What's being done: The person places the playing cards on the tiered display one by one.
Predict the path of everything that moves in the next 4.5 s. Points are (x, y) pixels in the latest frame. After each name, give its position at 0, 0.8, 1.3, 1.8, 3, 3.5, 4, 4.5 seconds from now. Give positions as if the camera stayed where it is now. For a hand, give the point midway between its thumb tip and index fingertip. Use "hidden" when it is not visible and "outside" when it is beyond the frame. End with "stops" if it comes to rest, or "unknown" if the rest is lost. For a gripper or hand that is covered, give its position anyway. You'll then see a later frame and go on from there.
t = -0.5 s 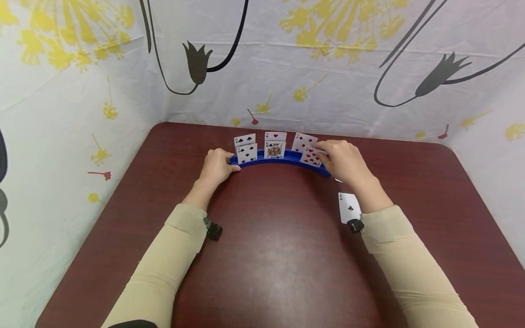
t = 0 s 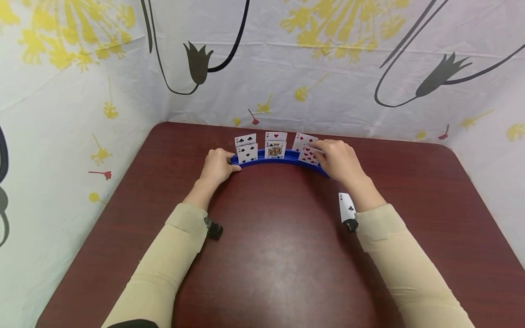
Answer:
right hand: (316, 149) (313, 151) (327, 156) (339, 157) (352, 168) (353, 170) (356, 163) (357, 157)

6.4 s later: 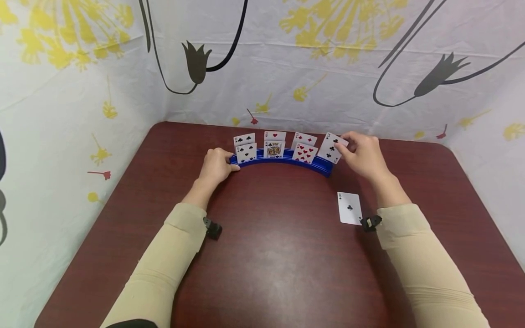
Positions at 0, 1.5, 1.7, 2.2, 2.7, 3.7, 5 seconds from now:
ace of clubs playing card: (349, 208) (349, 208) (349, 208) (349, 208) (349, 208) (350, 198) (333, 164)
right hand: (342, 143) (346, 163) (348, 169) (348, 185) (349, 201) (354, 196) (345, 157)

